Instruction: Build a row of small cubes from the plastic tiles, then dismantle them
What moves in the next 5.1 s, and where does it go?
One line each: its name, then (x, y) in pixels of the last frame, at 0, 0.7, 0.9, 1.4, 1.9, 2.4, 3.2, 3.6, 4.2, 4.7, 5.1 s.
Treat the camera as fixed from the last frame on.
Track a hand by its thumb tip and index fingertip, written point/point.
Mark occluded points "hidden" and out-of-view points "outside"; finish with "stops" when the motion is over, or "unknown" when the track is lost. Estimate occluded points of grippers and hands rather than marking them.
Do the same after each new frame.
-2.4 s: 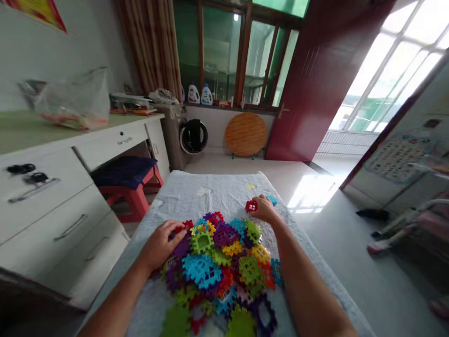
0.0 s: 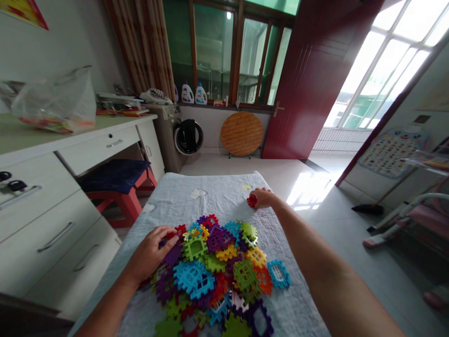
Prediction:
purple window tile: (220, 238) (220, 238) (220, 238) (220, 238) (220, 238) (220, 238) (220, 238) (220, 238) (219, 238) (232, 230) (240, 229)
right hand: (257, 210)/(250, 200) (269, 207)/(260, 198) (269, 208)/(261, 198) (271, 206)/(262, 197) (270, 206)/(261, 197) (263, 205)/(255, 192) (251, 207)/(244, 194) (236, 229)/(229, 226) (222, 237)/(216, 239) (238, 221)/(236, 220) (240, 234)/(231, 224)

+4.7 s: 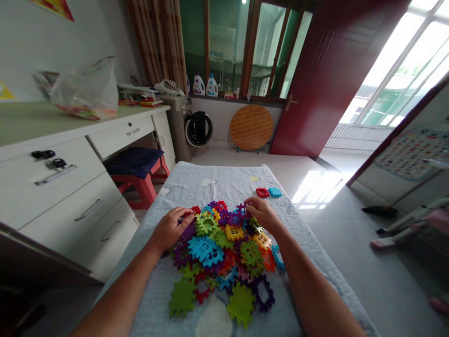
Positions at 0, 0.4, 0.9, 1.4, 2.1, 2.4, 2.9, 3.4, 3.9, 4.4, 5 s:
purple window tile: (239, 215) (247, 215) (248, 214) (252, 210) (255, 212) (254, 214) (241, 212) (239, 212) (239, 210) (244, 199) (243, 199)
right hand: (246, 207)/(244, 206) (248, 219)/(240, 209) (243, 214)/(238, 213) (249, 209)/(245, 206) (258, 221)/(248, 208) (261, 223)/(247, 209) (240, 221)/(236, 205) (244, 220)/(234, 207) (244, 217)/(234, 203) (247, 206)/(241, 190) (245, 207)/(239, 193)

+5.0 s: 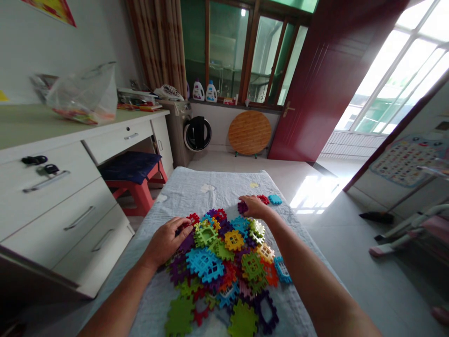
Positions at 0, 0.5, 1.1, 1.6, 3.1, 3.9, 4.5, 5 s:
green window tile: (257, 229) (257, 229) (257, 229) (257, 229) (257, 229) (268, 222) (264, 220) (278, 222)
right hand: (245, 215)/(238, 200) (258, 196)/(252, 184) (265, 206)/(259, 198) (260, 206)/(253, 193) (256, 231)/(254, 214) (261, 227)/(262, 219) (264, 228)/(259, 212) (278, 228)/(276, 217)

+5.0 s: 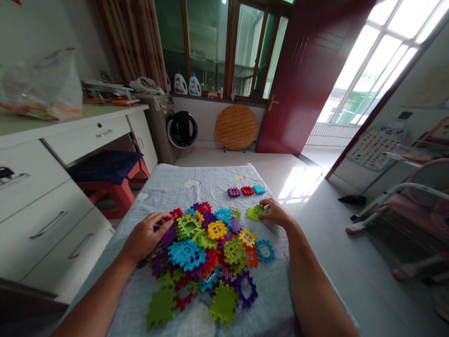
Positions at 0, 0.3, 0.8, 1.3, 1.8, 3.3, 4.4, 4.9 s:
green window tile: (261, 210) (260, 210) (245, 210) (240, 207) (244, 216) (248, 219) (252, 213) (243, 206)
right hand: (261, 215)/(259, 205) (258, 218)/(256, 206) (240, 211)/(239, 210) (246, 208)/(246, 207) (252, 208)/(250, 202) (252, 230)/(249, 215) (250, 222)/(253, 209) (242, 213)/(243, 201)

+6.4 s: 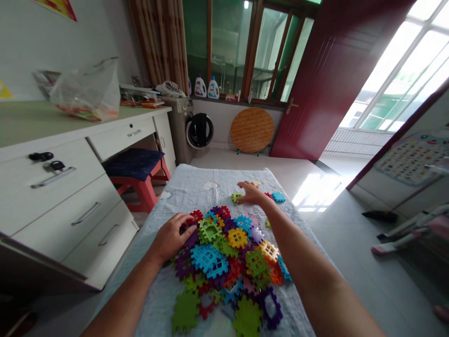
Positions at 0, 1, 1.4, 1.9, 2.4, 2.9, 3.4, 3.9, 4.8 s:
light blue frame tile: (243, 223) (243, 223) (247, 221) (249, 222) (261, 210) (257, 219) (256, 220) (255, 220) (264, 214)
right hand: (238, 201)/(237, 186) (248, 226)/(243, 222) (262, 223)/(255, 220) (251, 234)/(253, 234) (267, 209)/(267, 207) (257, 223)/(256, 214) (252, 223)/(254, 213) (253, 224)/(253, 210) (265, 220)/(263, 204)

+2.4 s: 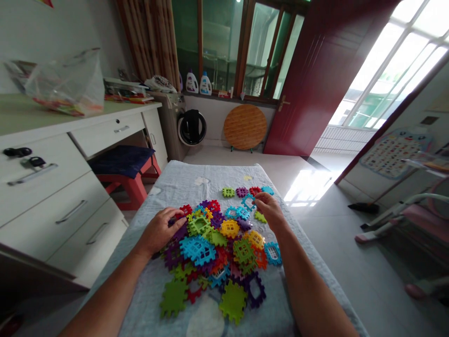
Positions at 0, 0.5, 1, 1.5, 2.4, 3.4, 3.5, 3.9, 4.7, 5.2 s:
light blue frame tile: (249, 202) (246, 211) (244, 212) (244, 212) (253, 207) (267, 204) (267, 205) (267, 206) (269, 194) (267, 189)
right hand: (254, 201)/(254, 199) (245, 215)/(245, 207) (241, 215)/(243, 206) (242, 216)/(242, 203) (253, 212)/(252, 197) (266, 209)/(265, 197) (267, 211)/(267, 198) (265, 211)/(267, 201) (269, 203)/(268, 193) (269, 195)/(264, 185)

